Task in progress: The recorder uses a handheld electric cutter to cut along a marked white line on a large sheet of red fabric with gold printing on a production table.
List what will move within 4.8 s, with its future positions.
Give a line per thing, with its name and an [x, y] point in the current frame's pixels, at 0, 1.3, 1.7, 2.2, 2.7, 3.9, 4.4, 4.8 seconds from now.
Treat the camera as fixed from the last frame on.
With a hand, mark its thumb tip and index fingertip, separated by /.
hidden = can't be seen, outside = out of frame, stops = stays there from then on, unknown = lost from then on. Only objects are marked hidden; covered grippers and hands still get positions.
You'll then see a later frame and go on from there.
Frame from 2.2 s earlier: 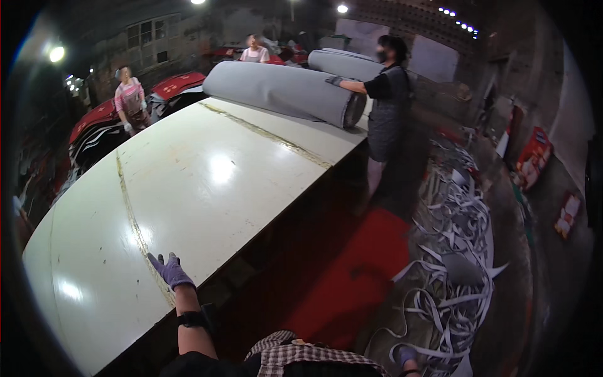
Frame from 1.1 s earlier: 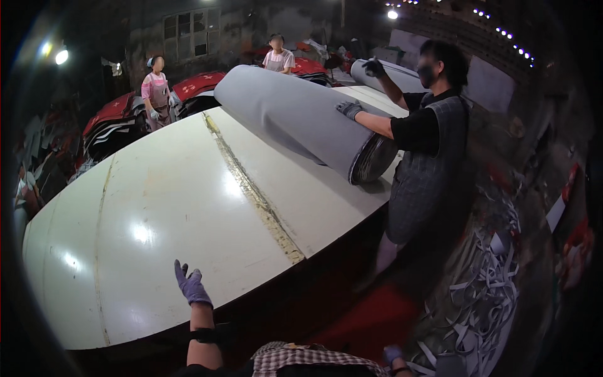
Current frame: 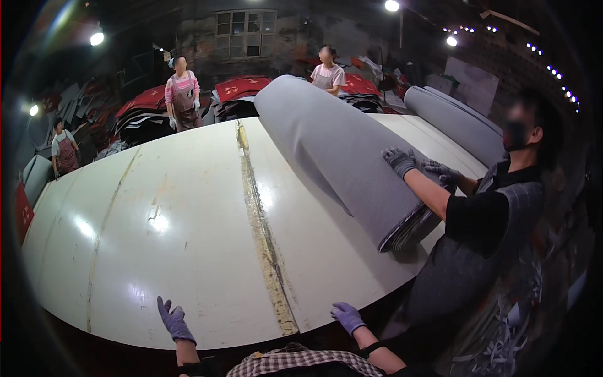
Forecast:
left hand: [180, 310]/[158, 296] [209, 307]/[185, 301] [109, 266]/[84, 273] [66, 262]/[52, 264] [207, 321]/[185, 322] [226, 319]/[201, 310] [227, 322]/[202, 313] [228, 321]/[203, 308]
right hand: [335, 310]/[334, 305] [334, 254]/[331, 249] [335, 249]/[330, 245] [334, 257]/[330, 253] [349, 279]/[347, 273] [344, 290]/[343, 284] [346, 285]/[345, 279] [399, 233]/[402, 223]

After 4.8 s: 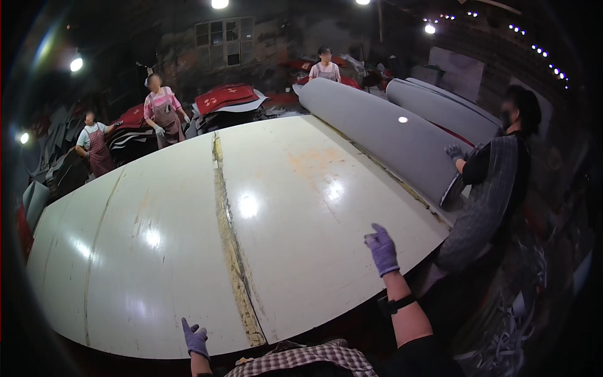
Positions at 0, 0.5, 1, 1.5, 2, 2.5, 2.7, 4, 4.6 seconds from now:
left hand: [202, 331]/[179, 319] [209, 327]/[189, 316] [206, 333]/[192, 324] [203, 335]/[189, 327] [203, 331]/[189, 323] [199, 335]/[185, 326] [197, 336]/[184, 327] outside outside
right hand: [366, 239]/[370, 227] [321, 277]/[322, 268] [307, 276]/[299, 258] outside outside [289, 346]/[274, 341] [280, 324]/[268, 315] [259, 327]/[251, 325] outside

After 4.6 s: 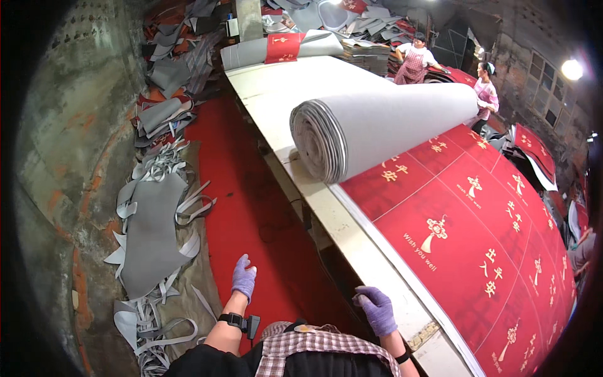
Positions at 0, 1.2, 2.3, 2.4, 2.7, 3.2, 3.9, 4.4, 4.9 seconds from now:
large gray-backed roll of red printed fabric: [386, 123] [386, 123] [386, 123] [386, 123] [386, 123] [386, 123] [256, 56] [263, 58] [263, 58]
loose gray fabric roll with a red printed piece: [281, 48] [281, 48] [281, 48] [281, 48] [281, 48] [281, 48] [281, 48] [281, 48] [231, 46]
left hand: [254, 270]/[246, 256] [190, 265]/[183, 263] [159, 196]/[158, 198] [155, 196]/[150, 197] [162, 161]/[159, 158] [182, 104]/[181, 103] [190, 75]/[189, 74] [203, 60]/[203, 59] [220, 49]/[223, 49]
right hand: [362, 298]/[359, 290] [271, 201]/[271, 198] [206, 102]/[206, 97] [201, 105]/[202, 101] [216, 102]/[219, 101] [229, 94]/[231, 95] [222, 56]/[226, 54] [229, 50]/[233, 48] [232, 52]/[236, 50]

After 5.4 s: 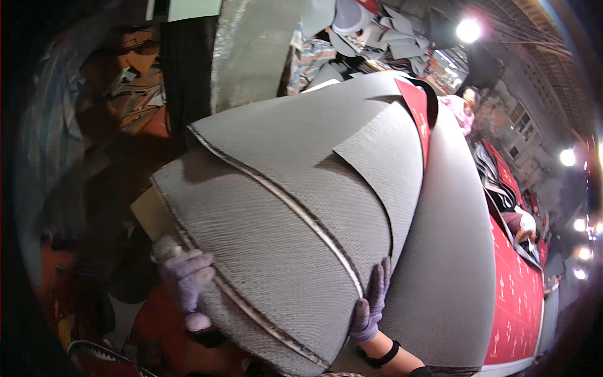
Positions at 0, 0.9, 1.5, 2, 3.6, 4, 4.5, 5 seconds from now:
large gray-backed roll of red printed fabric: [448, 254] [448, 254] [448, 254] [448, 254] [448, 254] [434, 265] [415, 253] [380, 234]
loose gray fabric roll with a red printed piece: [297, 212] [328, 159] [232, 80] [258, 147] [410, 187] [396, 178] [406, 176] [406, 176]
left hand: [199, 327]/[213, 271] [146, 269]/[154, 220] [167, 164]/[175, 138] [184, 176]/[187, 151] [187, 186]/[190, 157] [185, 188]/[184, 160] [200, 189]/[199, 159] [193, 187]/[195, 158]
right hand: [364, 299]/[380, 265] [264, 193]/[287, 146] [178, 86]/[197, 58] [206, 88]/[217, 62] [471, 263]/[476, 248] [482, 307]/[485, 311] [450, 318]/[464, 285] [395, 312]/[420, 279]

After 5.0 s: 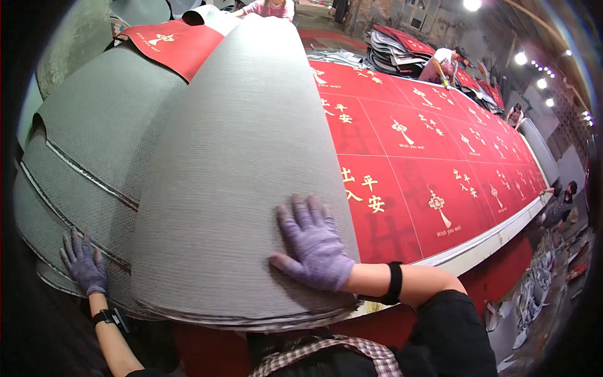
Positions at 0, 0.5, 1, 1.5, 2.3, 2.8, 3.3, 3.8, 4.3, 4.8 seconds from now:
large gray-backed roll of red printed fabric: [245, 179] [255, 177] [325, 204] [383, 233] [396, 191] [406, 185] [276, 86] stops
left hand: [92, 250]/[81, 230] [92, 248]/[83, 231] [87, 246]/[77, 228] [362, 341]/[360, 332] [374, 254]/[372, 232] [399, 239]/[407, 219] [474, 264]/[480, 251] [490, 273]/[490, 265] [496, 253]/[496, 249] [524, 245]/[524, 240]
right hand: [274, 256]/[285, 205] [294, 247]/[305, 201] [364, 335]/[363, 305] [435, 376]/[433, 371] [437, 376]/[435, 374] [455, 352]/[452, 349] [436, 372]/[430, 376] [484, 344]/[481, 346] [495, 325]/[491, 328] [510, 328]/[506, 331]

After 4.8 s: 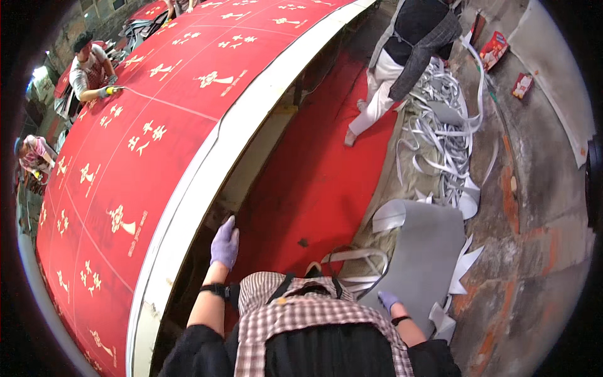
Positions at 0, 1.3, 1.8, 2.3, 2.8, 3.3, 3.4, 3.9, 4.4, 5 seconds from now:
yellow handheld electric cutter: [319, 145] [319, 145] [319, 145] [319, 145] [319, 145] [319, 149] [319, 148] [329, 152] [350, 151] [351, 101]
left hand: [233, 235]/[228, 222] [242, 168]/[239, 162] [261, 161]/[244, 148] [287, 145]/[275, 140] [369, 170]/[360, 174] [381, 167]/[375, 173] [381, 167]/[376, 173] [382, 170]/[377, 174] [377, 160]/[373, 168] [359, 103]/[350, 108]
right hand: [392, 303]/[393, 305] [402, 174]/[400, 172] [381, 138]/[379, 135] [356, 116]/[352, 113] [334, 119]/[332, 122] [318, 146]/[313, 150] [317, 148]/[313, 152] [336, 147]/[328, 148] [355, 149]/[350, 153] [364, 96]/[353, 107]

